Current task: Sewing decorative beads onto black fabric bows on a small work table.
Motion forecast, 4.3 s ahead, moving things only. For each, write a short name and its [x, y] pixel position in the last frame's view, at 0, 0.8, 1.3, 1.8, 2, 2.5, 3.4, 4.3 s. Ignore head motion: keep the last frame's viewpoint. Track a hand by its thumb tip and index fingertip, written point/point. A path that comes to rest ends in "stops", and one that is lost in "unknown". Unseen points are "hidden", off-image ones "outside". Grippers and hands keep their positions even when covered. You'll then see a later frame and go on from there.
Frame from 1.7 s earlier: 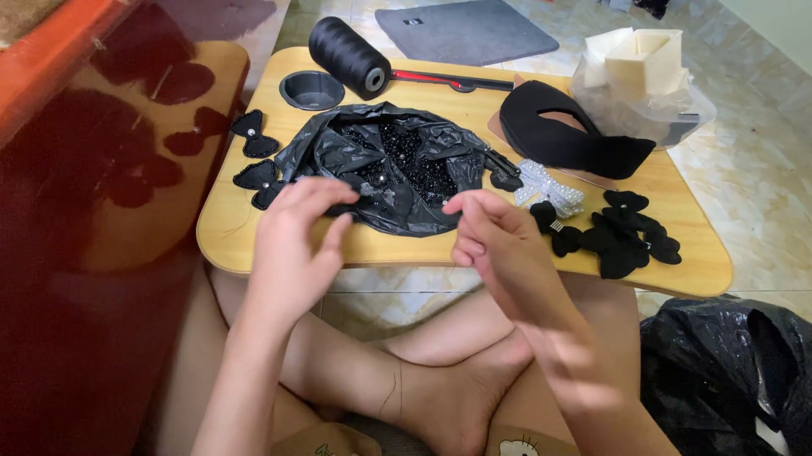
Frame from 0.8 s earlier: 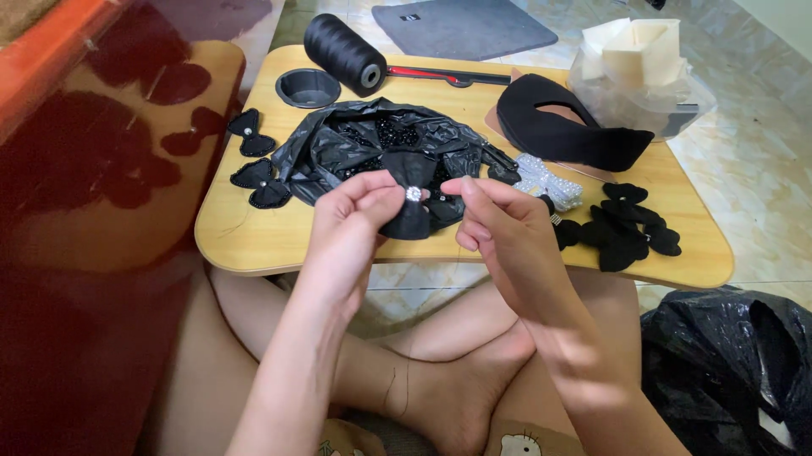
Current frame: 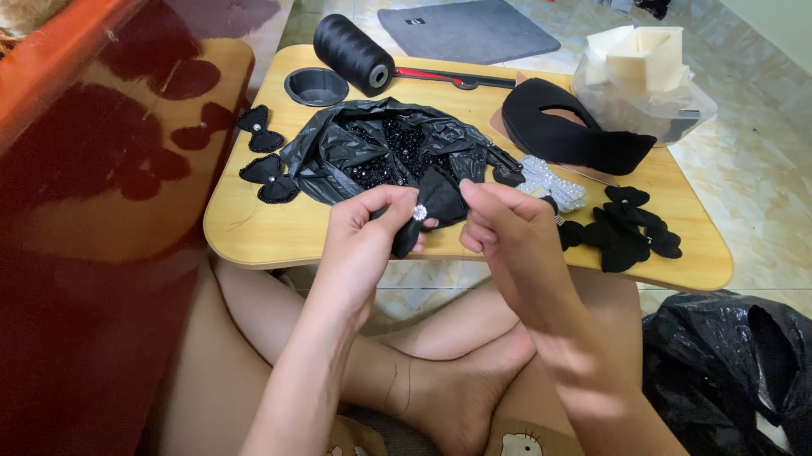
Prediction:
large black fabric bow with rhinestone center: [422, 212] [418, 188] [441, 167] [441, 155] [429, 146] [444, 152] [450, 151] [454, 153]
left hand: [411, 197]/[427, 199] [442, 201]/[435, 205] [451, 213]/[453, 213] [450, 203]/[452, 203] [433, 195]/[439, 193] [444, 199]/[451, 201] [451, 198]/[460, 199] [454, 201]/[463, 203]
right hand: [464, 191]/[453, 196] [456, 192]/[453, 207] [470, 183]/[470, 199] [468, 166]/[474, 195] [481, 185]/[470, 188] [464, 191]/[459, 197] [463, 195]/[462, 201] [458, 196]/[462, 204]

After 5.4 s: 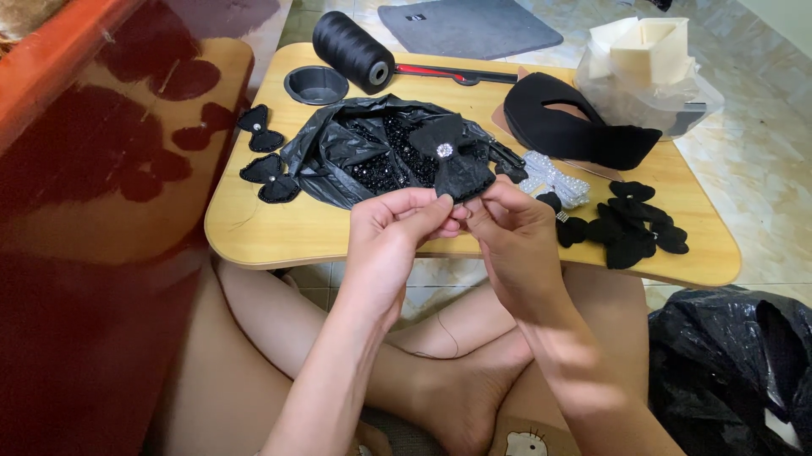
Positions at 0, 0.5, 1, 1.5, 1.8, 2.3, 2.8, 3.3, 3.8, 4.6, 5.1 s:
large black fabric bow with rhinestone center: [449, 153] [451, 155] [453, 157] [452, 159] [452, 157] [454, 158] [451, 156] [456, 156] [457, 157] [456, 160] [431, 150]
sewing needle with black thread: [482, 203] [484, 204] [485, 206] [484, 207] [489, 208] [491, 209] [489, 207] [494, 207] [492, 210] [468, 214] hidden
left hand: [449, 200]/[458, 200] [450, 202]/[459, 204] [450, 203]/[460, 205] [451, 204]/[461, 204] [449, 203]/[458, 204] [452, 204]/[459, 204] [452, 202]/[460, 202] [453, 204]/[461, 206] [454, 204]/[466, 206] [454, 207]/[462, 208] [433, 195]/[439, 194]
right hand: [465, 191]/[462, 204] [463, 192]/[459, 210] [459, 194]/[458, 206] [460, 193]/[458, 208] [462, 193]/[460, 206] [463, 193]/[461, 204] [462, 193]/[463, 210] [466, 193]/[465, 203] [465, 196]/[465, 202] [459, 206]/[462, 197] [453, 197]/[477, 154]

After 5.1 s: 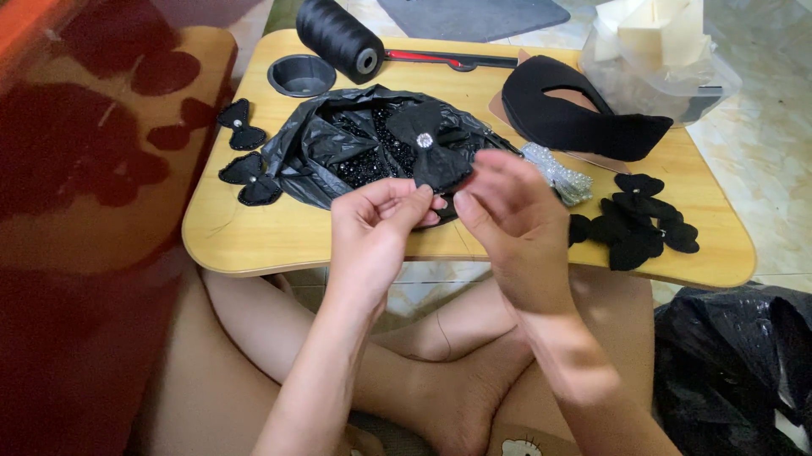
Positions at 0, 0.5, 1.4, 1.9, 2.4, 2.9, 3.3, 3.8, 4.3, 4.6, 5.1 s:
large black fabric bow with rhinestone center: [429, 143] [444, 150] [234, 164] [231, 189] stops
left hand: [430, 192]/[436, 191] [437, 208]/[440, 219] [233, 213]/[225, 211] [235, 216]/[191, 198] [349, 172]/[345, 167] [350, 190]/[354, 178] [352, 187]/[353, 178] [365, 192]/[362, 190] [363, 193]/[360, 182] stops
right hand: [449, 195]/[476, 149] [445, 197]/[447, 193] [713, 145]/[701, 160] [596, 166]/[591, 170] [447, 194]/[444, 187] [407, 199]/[399, 195] stops

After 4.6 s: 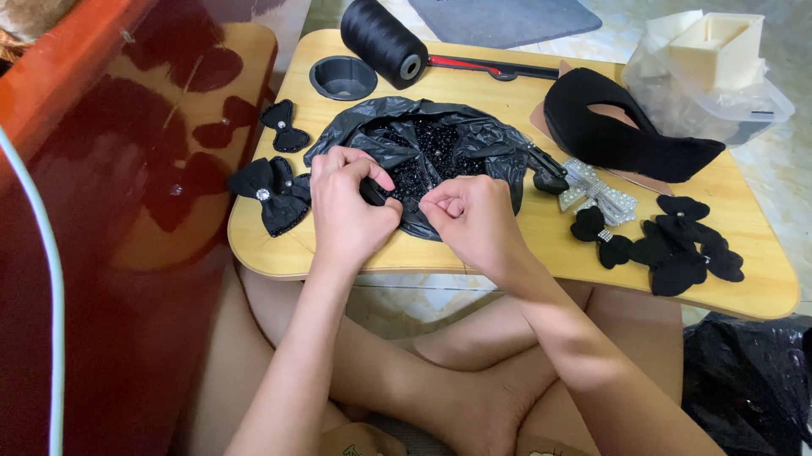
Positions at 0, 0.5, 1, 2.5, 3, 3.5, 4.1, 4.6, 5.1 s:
right hand: [436, 213]/[427, 210] [433, 210]/[424, 211] [431, 214]/[423, 210] [431, 213]/[422, 211] [432, 206]/[423, 205] [426, 211]/[418, 212] [423, 206]/[414, 208] [424, 211]/[415, 212] [425, 205]/[417, 197]

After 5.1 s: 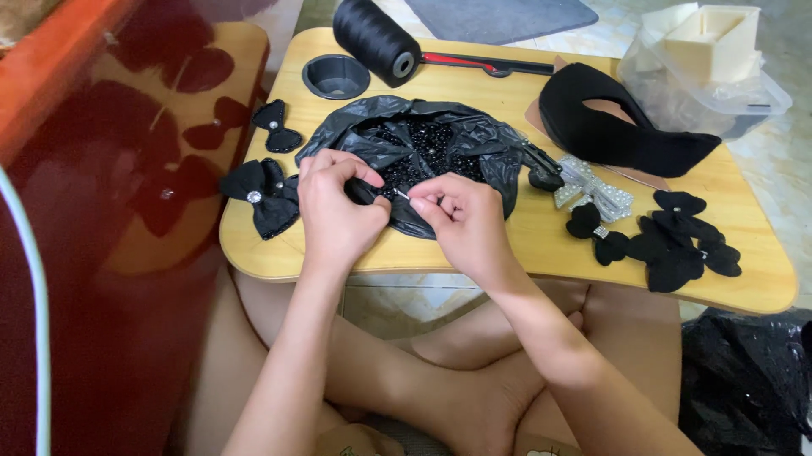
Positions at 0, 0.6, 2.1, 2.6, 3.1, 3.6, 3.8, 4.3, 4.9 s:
large black fabric bow with rhinestone center: [258, 198] [258, 198] [258, 198] [258, 198] [266, 203] [274, 208] [318, 207] [435, 241] [434, 251]
left hand: [379, 203]/[377, 187] [373, 178]/[376, 173] [482, 161]/[483, 162] [470, 192]/[476, 201] [330, 181]/[331, 190] [270, 199]/[266, 198] [305, 195]/[303, 186] [406, 213]/[408, 217] [436, 219]/[433, 220]
right hand: [418, 204]/[410, 196] [456, 180]/[455, 160] [491, 169]/[485, 159] [482, 173]/[473, 170] [546, 162]/[527, 180] [640, 146]/[632, 160] [644, 144]/[640, 156] [422, 245]/[419, 187] [431, 231]/[434, 236]

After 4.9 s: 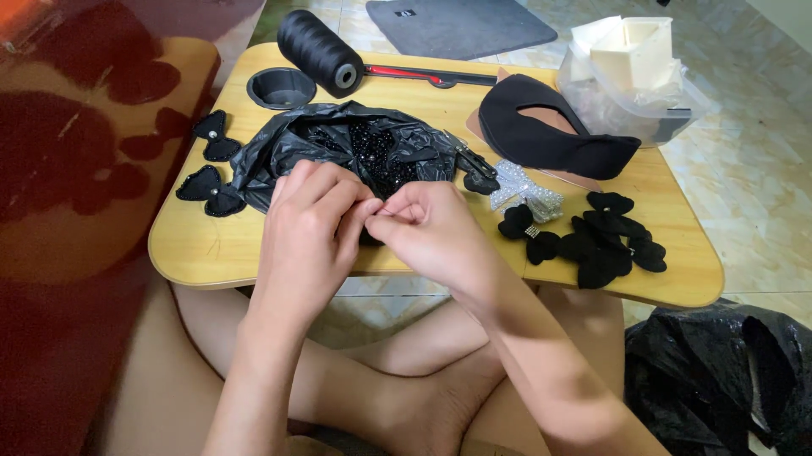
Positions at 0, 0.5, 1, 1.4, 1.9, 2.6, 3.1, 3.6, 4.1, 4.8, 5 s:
large black fabric bow with rhinestone center: [368, 233] [350, 221] [333, 210] [332, 207] [344, 202] [355, 194] [351, 193] [352, 193] [342, 191] [357, 198] [360, 198]
left hand: [372, 205]/[369, 206] [338, 179]/[369, 230] [328, 207]/[346, 222] [345, 227]/[335, 220] [350, 229]/[350, 213] [376, 241]/[361, 213] [378, 237]/[361, 212] [374, 237]/[356, 210] [365, 231]/[345, 204] [376, 236]/[361, 209] [379, 238]/[362, 209]
right hand: [374, 221]/[378, 226] [385, 180]/[381, 192] [373, 226]/[368, 235] [390, 235]/[381, 232] [385, 232]/[384, 223] [394, 225]/[390, 199] [389, 224]/[388, 201] [388, 224]/[388, 199] [386, 219]/[383, 196] [388, 229]/[392, 214] [389, 227]/[394, 207]

